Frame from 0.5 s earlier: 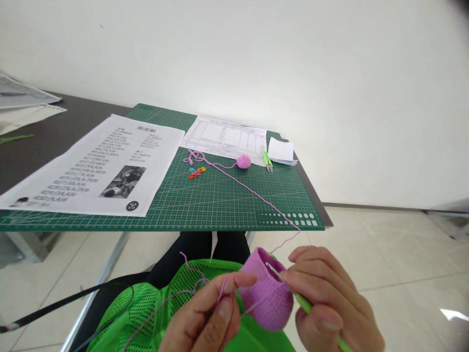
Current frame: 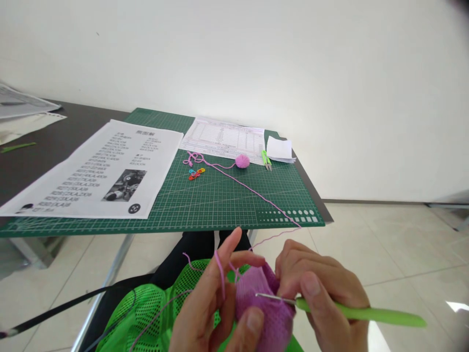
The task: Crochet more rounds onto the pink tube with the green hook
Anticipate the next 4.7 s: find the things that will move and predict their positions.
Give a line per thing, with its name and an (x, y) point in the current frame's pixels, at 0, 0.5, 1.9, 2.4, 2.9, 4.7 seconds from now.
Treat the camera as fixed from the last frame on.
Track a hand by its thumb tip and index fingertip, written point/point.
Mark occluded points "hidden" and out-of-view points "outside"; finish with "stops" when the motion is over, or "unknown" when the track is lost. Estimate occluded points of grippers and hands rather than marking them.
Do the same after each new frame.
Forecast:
pink crocheted tube: (265, 309) (271, 316) (261, 307) (236, 271) (258, 311) (251, 281)
green crochet hook: (343, 312) (327, 323) (294, 332) (276, 308) (282, 316) (290, 311)
right hand: (299, 272)/(286, 315) (283, 284)/(280, 318) (296, 337)/(283, 337) (259, 275)/(253, 299) (287, 294)/(281, 324) (271, 270)/(270, 306)

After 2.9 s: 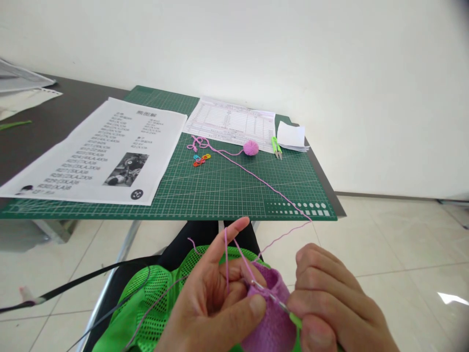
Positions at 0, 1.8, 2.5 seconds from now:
pink crocheted tube: (270, 313) (261, 277) (284, 325)
green crochet hook: (296, 321) (306, 315) (330, 331)
left hand: (269, 286)/(243, 221) (271, 270)/(230, 223) (296, 312)/(265, 233)
right hand: (302, 297)/(296, 329) (283, 268)/(283, 307) (315, 286)/(326, 336)

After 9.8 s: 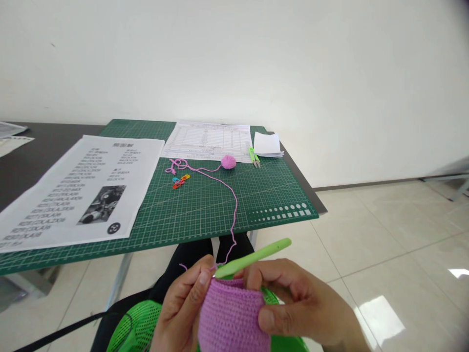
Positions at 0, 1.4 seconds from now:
right hand: (257, 335)/(264, 318) (251, 333)/(243, 302)

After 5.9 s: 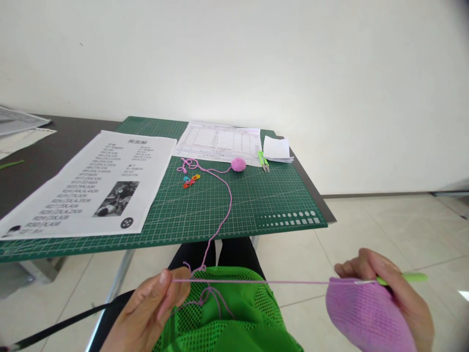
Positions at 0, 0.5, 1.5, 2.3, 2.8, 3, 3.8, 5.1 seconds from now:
pink crocheted tube: (368, 315) (381, 338) hidden hidden hidden hidden hidden hidden
green crochet hook: (391, 280) (411, 305) hidden hidden hidden hidden hidden hidden
pink yarn strand: (213, 241) (210, 245) (239, 333) outside hidden hidden hidden hidden
right hand: (370, 258)/(374, 288) (391, 285)/(392, 315) unknown

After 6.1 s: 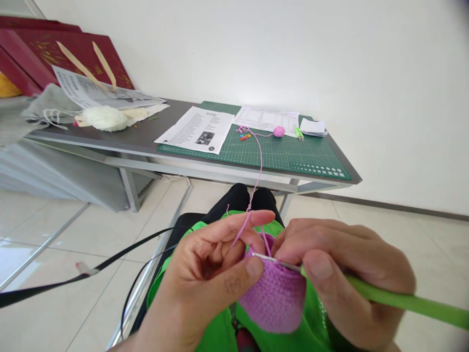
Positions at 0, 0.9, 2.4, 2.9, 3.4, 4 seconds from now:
pink crocheted tube: (273, 289) (288, 301) (265, 268) (258, 255) (276, 281) (280, 277)
green crochet hook: (359, 287) (372, 302) hidden (299, 286) (332, 301) (365, 314)
pink yarn strand: (252, 198) (259, 200) (258, 191) (257, 190) (261, 192) (264, 197)
left hand: (269, 262)/(268, 220) (286, 281)/(286, 231) (268, 243)/(258, 207) (262, 236)/(242, 200) (274, 250)/(264, 210) (279, 247)/(271, 208)
right hand: (291, 258)/(288, 286) (306, 273)/(293, 302) unknown

